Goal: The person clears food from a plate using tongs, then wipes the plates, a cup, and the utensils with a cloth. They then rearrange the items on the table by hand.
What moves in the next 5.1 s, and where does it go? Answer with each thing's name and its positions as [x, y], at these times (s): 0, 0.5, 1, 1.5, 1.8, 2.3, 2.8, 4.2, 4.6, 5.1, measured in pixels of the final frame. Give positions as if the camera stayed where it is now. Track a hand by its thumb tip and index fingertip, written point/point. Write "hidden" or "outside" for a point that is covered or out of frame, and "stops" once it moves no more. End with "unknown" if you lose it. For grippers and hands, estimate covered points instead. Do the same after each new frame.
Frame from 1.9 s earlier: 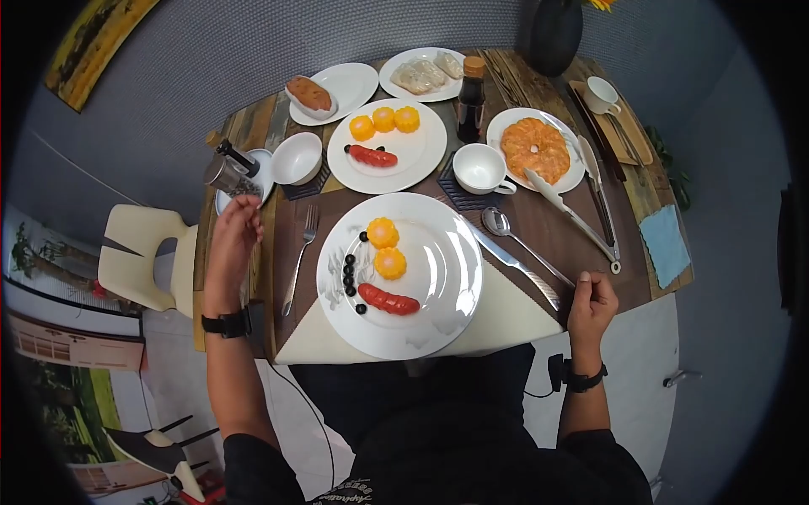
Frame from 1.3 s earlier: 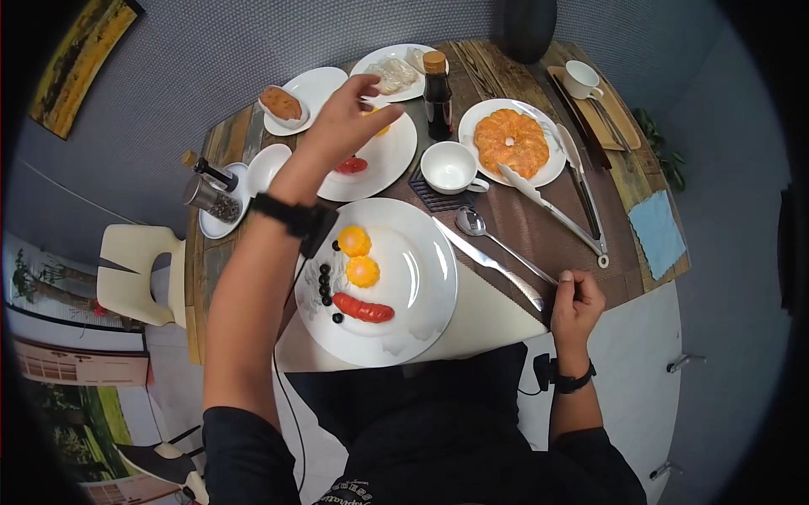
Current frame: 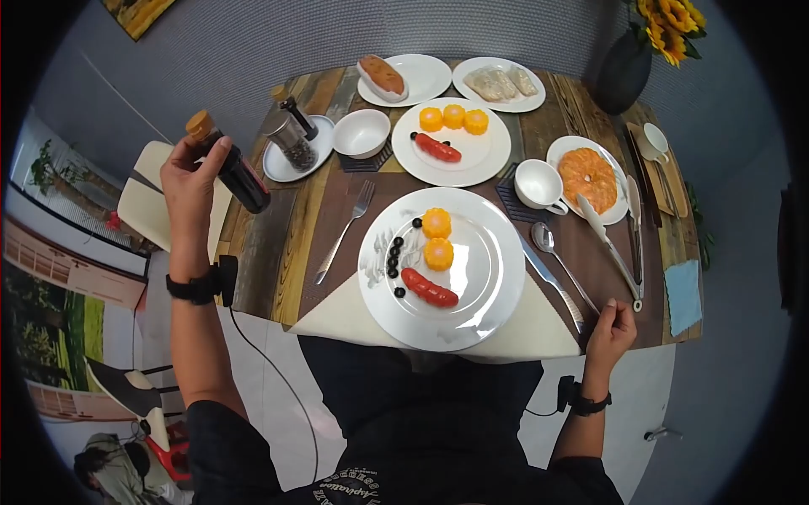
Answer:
tall dark sauce bottle with orange cap: [231, 165] [249, 143] [257, 138] stops
glass pepper jar with metal lid: [292, 143] [292, 143] [292, 143] [292, 143] [290, 140] [327, 148] [519, 355] [540, 126] stops
left hand: [226, 138]/[218, 131] [247, 125]/[239, 124] [258, 121]/[250, 119] [281, 137]/[256, 127] [296, 132]/[267, 119] [335, 152]/[309, 110] [516, 384]/[549, 318] [311, 247]/[323, 252] [300, 165]/[300, 179] [291, 172]/[294, 183]
right hand: [612, 300]/[605, 308] [611, 299]/[604, 308] [609, 298]/[603, 307] [608, 298]/[603, 307] [609, 299]/[604, 307] [607, 301]/[604, 305] [494, 376]/[518, 321] [536, 126]/[559, 106] [597, 149]/[611, 125] [621, 296]/[612, 308]

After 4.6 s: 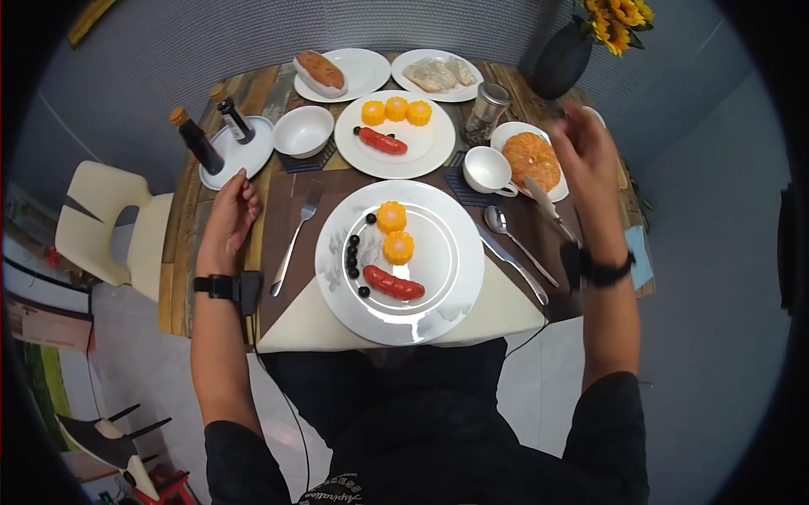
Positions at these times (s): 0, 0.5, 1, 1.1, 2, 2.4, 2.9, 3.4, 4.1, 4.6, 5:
right hand: [551, 134]/[563, 112] [578, 266]/[571, 278] [575, 266]/[571, 274] [574, 267]/[571, 275] [574, 266]/[571, 274] [574, 266]/[570, 274] [574, 266]/[570, 274] [574, 266]/[571, 274] [574, 266]/[571, 274] [574, 266]/[571, 274] [574, 277]/[569, 285]

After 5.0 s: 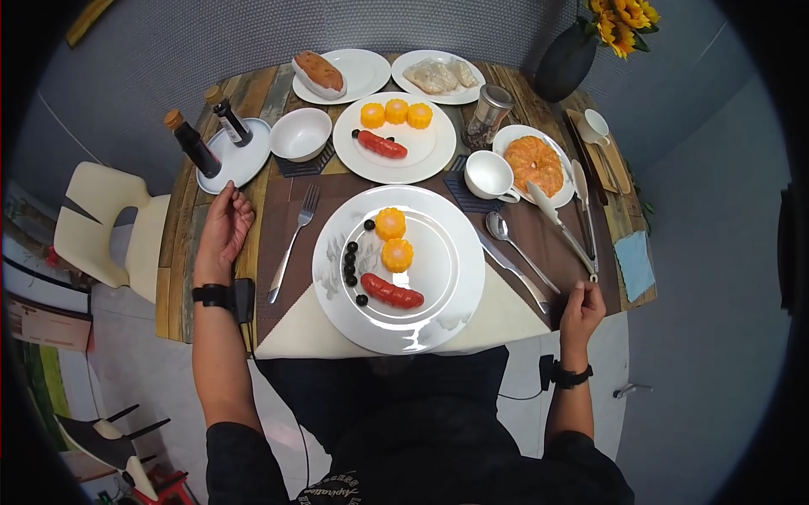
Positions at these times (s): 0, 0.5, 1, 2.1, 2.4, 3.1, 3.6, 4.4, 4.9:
right hand: [576, 285]/[571, 293] [513, 424]/[516, 427] [510, 466]/[514, 466] [502, 473]/[507, 473] [503, 470]/[507, 470] [498, 471]/[502, 470] [481, 494]/[485, 494] [482, 487]/[487, 486] [480, 486]/[484, 485]

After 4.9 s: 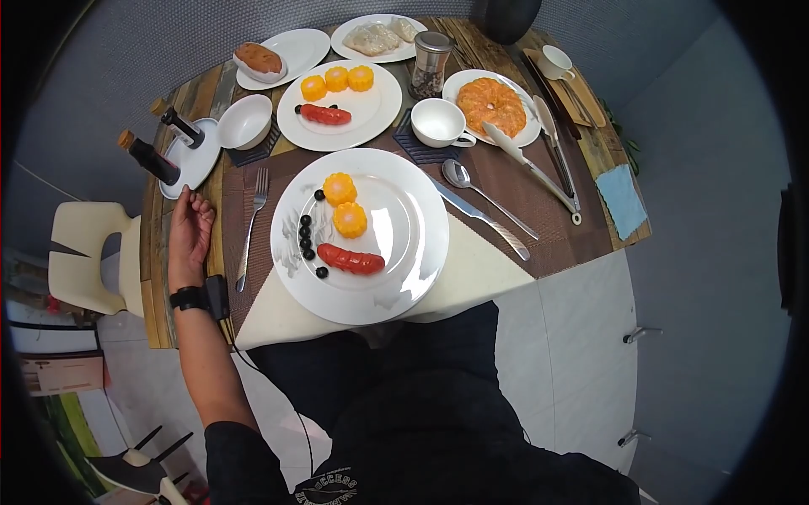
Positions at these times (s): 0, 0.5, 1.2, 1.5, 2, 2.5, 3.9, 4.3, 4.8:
right hand: [496, 451]/[500, 449] [496, 449]/[501, 447] [494, 446]/[499, 443] [498, 440]/[502, 436] [510, 430]/[516, 426] [520, 416]/[526, 410] [547, 223]/[547, 245] [541, 223]/[542, 243] [539, 223]/[541, 243]

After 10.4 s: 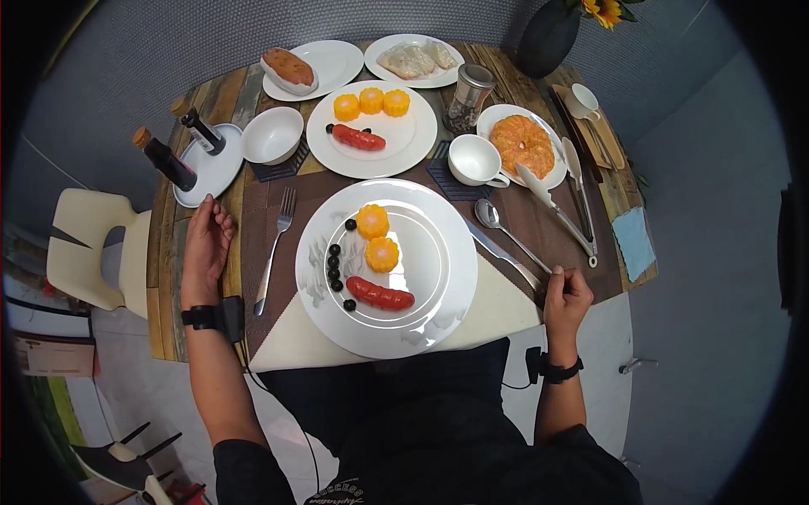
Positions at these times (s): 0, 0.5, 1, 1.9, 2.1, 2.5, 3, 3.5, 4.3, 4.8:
metal tongs with white tips: [570, 206] [570, 206] [570, 206] [570, 206] [570, 206] [570, 206] [571, 201] [569, 202] [563, 193] [585, 179]
round orange pastry: [522, 146] [522, 146] [522, 146] [522, 146] [522, 146] [522, 146] [522, 146] [522, 146] [522, 146] [552, 124]
right hand: [558, 268]/[557, 284] [557, 268]/[557, 284] [557, 268]/[557, 284] [556, 268]/[556, 284] [557, 267]/[556, 284] [557, 267]/[557, 285] [586, 244]/[611, 221] [572, 237]/[590, 218] [575, 217]/[595, 201] [597, 208]/[615, 203]

